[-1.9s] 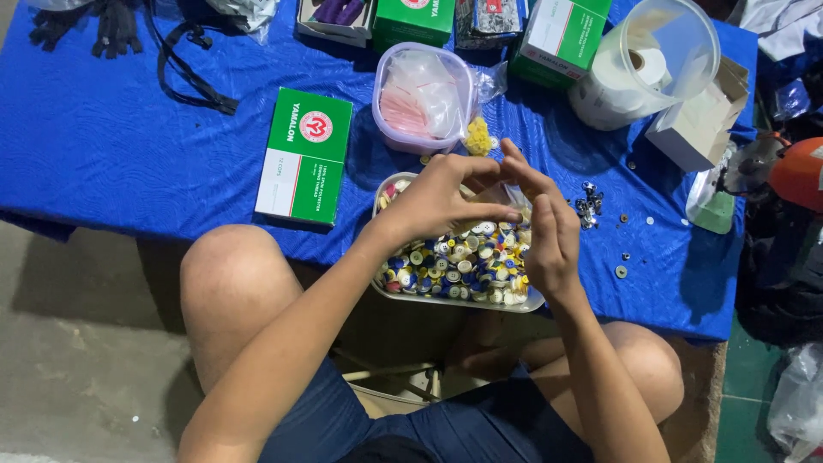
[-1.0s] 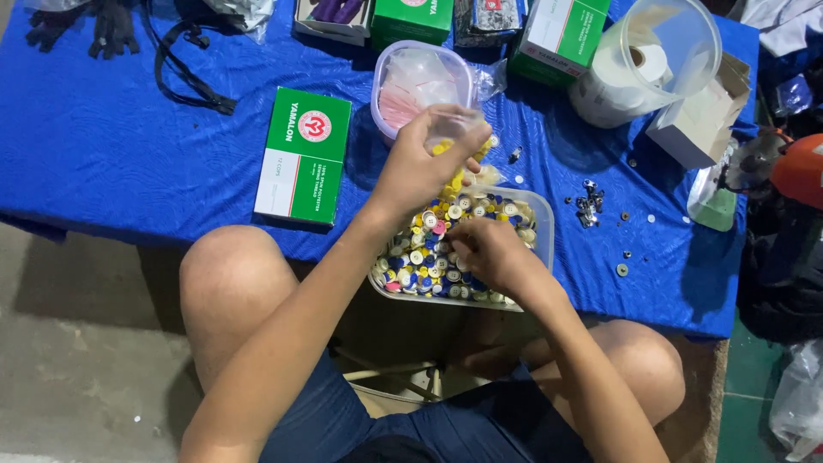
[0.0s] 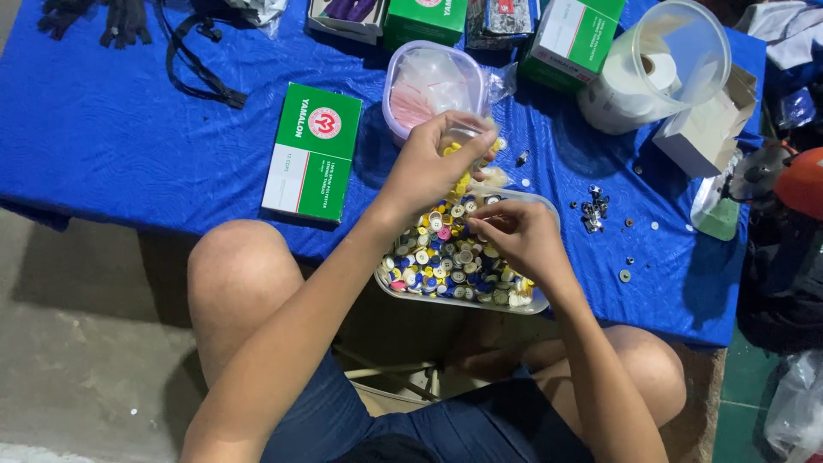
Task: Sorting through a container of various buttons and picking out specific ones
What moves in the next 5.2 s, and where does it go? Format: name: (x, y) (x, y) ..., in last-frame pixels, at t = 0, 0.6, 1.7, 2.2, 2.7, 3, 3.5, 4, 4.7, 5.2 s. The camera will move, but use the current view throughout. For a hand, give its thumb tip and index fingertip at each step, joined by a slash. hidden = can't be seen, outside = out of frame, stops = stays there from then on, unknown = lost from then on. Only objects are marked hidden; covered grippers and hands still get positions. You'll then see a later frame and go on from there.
small clear bag of yellow buttons: (463, 144) (466, 153) (489, 194) (492, 196) (495, 200) (495, 196) (488, 209) (490, 207) (498, 200) (467, 150)
left hand: (495, 133)/(489, 125) (494, 157)/(492, 147) (489, 217)/(507, 183) (495, 220)/(514, 186) (498, 230)/(516, 185) (495, 224)/(519, 182) (494, 229)/(538, 153) (493, 218)/(526, 174) (500, 220)/(523, 196) (519, 139)/(503, 151)
right hand: (467, 224)/(465, 213) (484, 213)/(481, 204) (511, 194)/(516, 179) (516, 186)/(520, 183) (539, 193)/(521, 196) (527, 204)/(505, 201) (499, 221)/(499, 210) (508, 203)/(502, 200) (523, 194)/(515, 191) (474, 249)/(464, 236)

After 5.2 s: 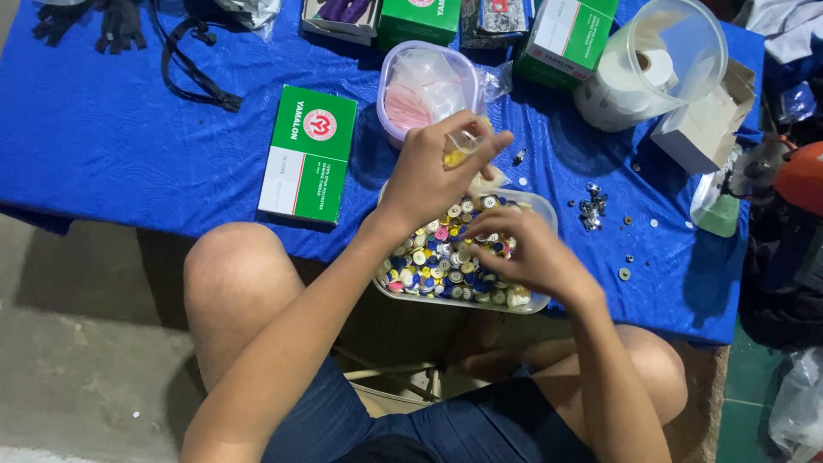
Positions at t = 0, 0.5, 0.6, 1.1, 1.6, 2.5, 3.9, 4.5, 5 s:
small clear bag of yellow buttons: (459, 149) (458, 146) (456, 146) (466, 141) stops
left hand: (511, 138)/(496, 150) (511, 135)/(492, 148) (505, 135)/(487, 147) (501, 136)/(486, 124) (500, 125)/(499, 137) (497, 129)/(497, 136) (498, 132)/(496, 132) stops
right hand: (469, 249)/(459, 236) (441, 233)/(440, 219) (444, 233)/(440, 221) (482, 240)/(481, 236) (484, 229)/(466, 203) (458, 267)/(449, 255) (448, 259)/(436, 248) (431, 271)/(421, 257) (429, 276)/(424, 267)

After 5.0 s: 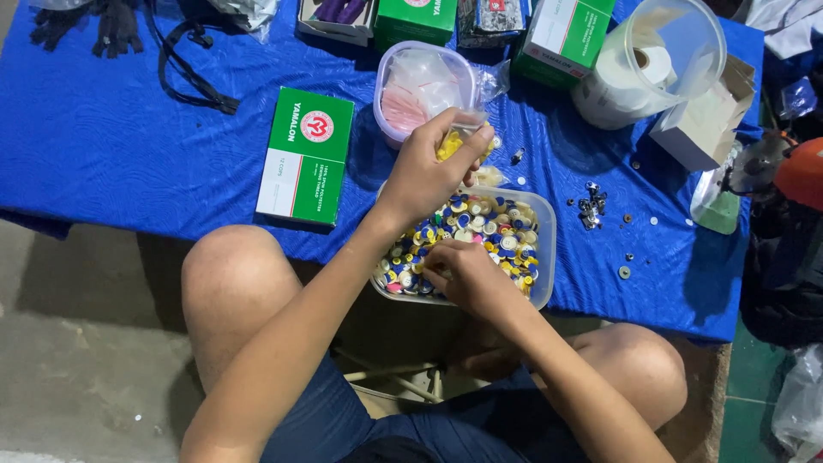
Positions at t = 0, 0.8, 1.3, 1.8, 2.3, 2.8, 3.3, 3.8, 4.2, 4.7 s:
small clear bag of yellow buttons: (457, 139) (476, 180) (482, 209) (482, 206) (472, 174) (457, 145) (456, 134) (468, 131) (465, 170) (477, 190)
left hand: (488, 131)/(489, 129) (494, 195)/(481, 186) (477, 221)/(484, 213) (485, 223)/(486, 212) (502, 173)/(502, 173) (488, 136)/(467, 122) (468, 125)/(472, 115) (471, 128)/(479, 112) (484, 179)/(497, 133) (492, 206)/(510, 162)
right hand: (426, 277)/(421, 268) (533, 185)/(535, 178) (501, 211)/(485, 202) (491, 213)/(481, 202) (529, 239)/(522, 233) (481, 245)/(472, 241) (433, 256)/(427, 237) (441, 244)/(434, 237) (515, 188)/(513, 174) (511, 186)/(505, 177)

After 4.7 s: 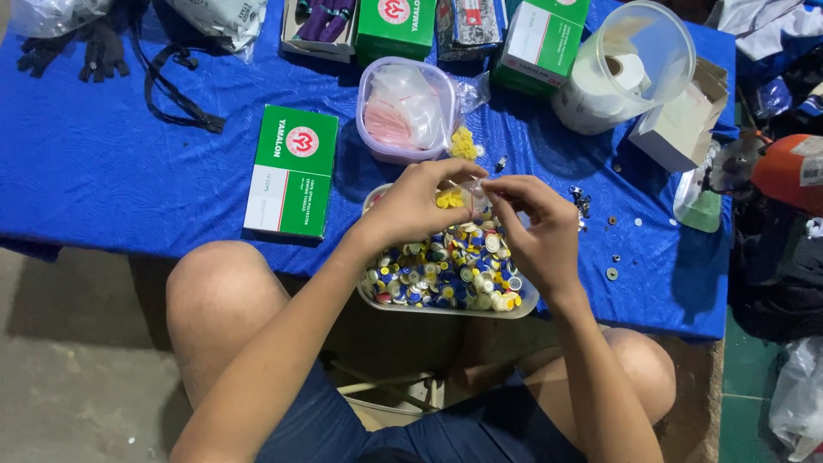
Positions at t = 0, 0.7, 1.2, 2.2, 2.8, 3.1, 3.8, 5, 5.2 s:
small clear bag of yellow buttons: (458, 197) (424, 147) (436, 157) (468, 210) (422, 144) (429, 145) (450, 175) (439, 157) (438, 158)
left hand: (473, 213)/(489, 169) (447, 133)/(442, 123) (464, 156)/(453, 135) (490, 228)/(500, 191) (452, 125)/(444, 119) (464, 142)/(446, 125) (474, 187)/(470, 167) (477, 156)/(453, 134) (475, 156)/(453, 132)
right hand: (489, 192)/(483, 183) (464, 268)/(454, 250) (459, 254)/(451, 243) (497, 205)/(501, 200) (438, 273)/(437, 259) (434, 278)/(430, 273) (486, 210)/(487, 206) (412, 271)/(414, 245) (453, 252)/(455, 244)

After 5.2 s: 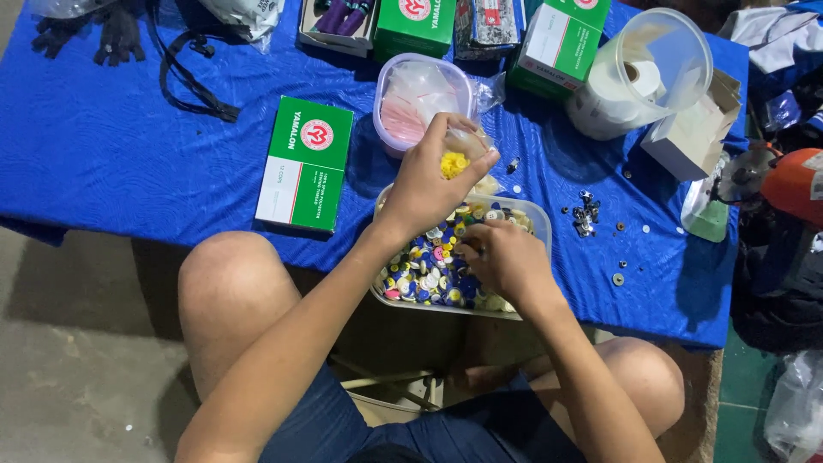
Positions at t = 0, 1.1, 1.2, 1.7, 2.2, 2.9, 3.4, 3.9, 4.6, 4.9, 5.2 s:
small clear bag of yellow buttons: (459, 156) (468, 162) (469, 162) (470, 163) (469, 164) (469, 164) (470, 165) (469, 178) (475, 205) stops
left hand: (497, 155)/(475, 130) (504, 161)/(486, 130) (505, 160)/(488, 131) (504, 165)/(489, 131) (505, 168)/(488, 134) (503, 170)/(488, 135) (505, 168)/(489, 135) (503, 196)/(487, 160) (480, 230)/(484, 195) stops
right hand: (464, 250)/(466, 243) (402, 285)/(425, 253) (395, 286)/(420, 247) (448, 263)/(440, 242) (456, 249)/(448, 242) (445, 263)/(442, 251) (426, 273)/(424, 270) (460, 240)/(453, 230) (488, 204)/(487, 186) (506, 203)/(493, 178) (504, 205)/(495, 175)

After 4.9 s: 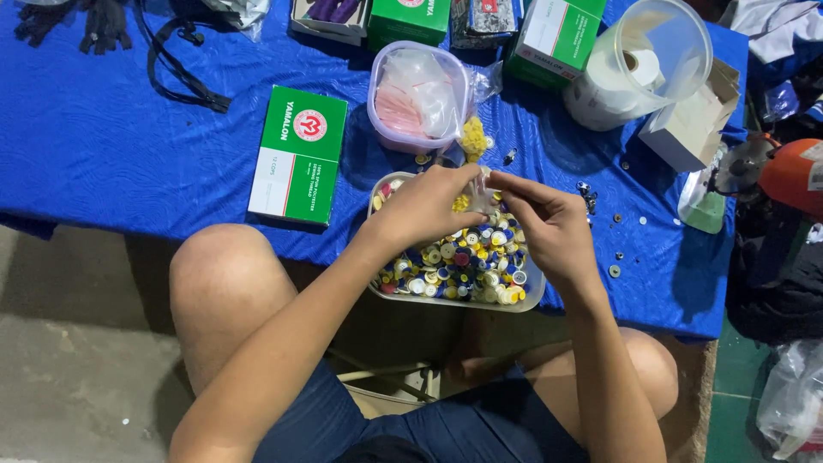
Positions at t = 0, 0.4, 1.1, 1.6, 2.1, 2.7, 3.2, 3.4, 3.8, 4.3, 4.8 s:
small clear bag of yellow buttons: (472, 197) (473, 197) (480, 193) (443, 135) (447, 136) (451, 139) (464, 181) (459, 182) (447, 190) (464, 197) (463, 210)
handful of mixed buttons: hidden hidden hidden hidden hidden hidden (477, 221) (473, 221) (483, 213) (516, 202) (510, 205)
left hand: (479, 220)/(479, 187) (478, 221)/(481, 185) (487, 214)/(491, 186) (488, 128)/(479, 115) (482, 118)/(476, 119) (489, 126)/(483, 127) (479, 191)/(477, 184) (469, 189)/(466, 190) (449, 202)/(447, 197) (458, 220)/(451, 211) (475, 235)/(463, 224)
right hand: (504, 196)/(492, 171) (502, 198)/(493, 167) (516, 201)/(516, 155) (467, 241)/(439, 226) (439, 245)/(430, 236) (393, 274)/(422, 234) (445, 232)/(451, 232) (454, 230)/(453, 227) (469, 217)/(464, 208) (485, 204)/(488, 192) (474, 209)/(484, 193)

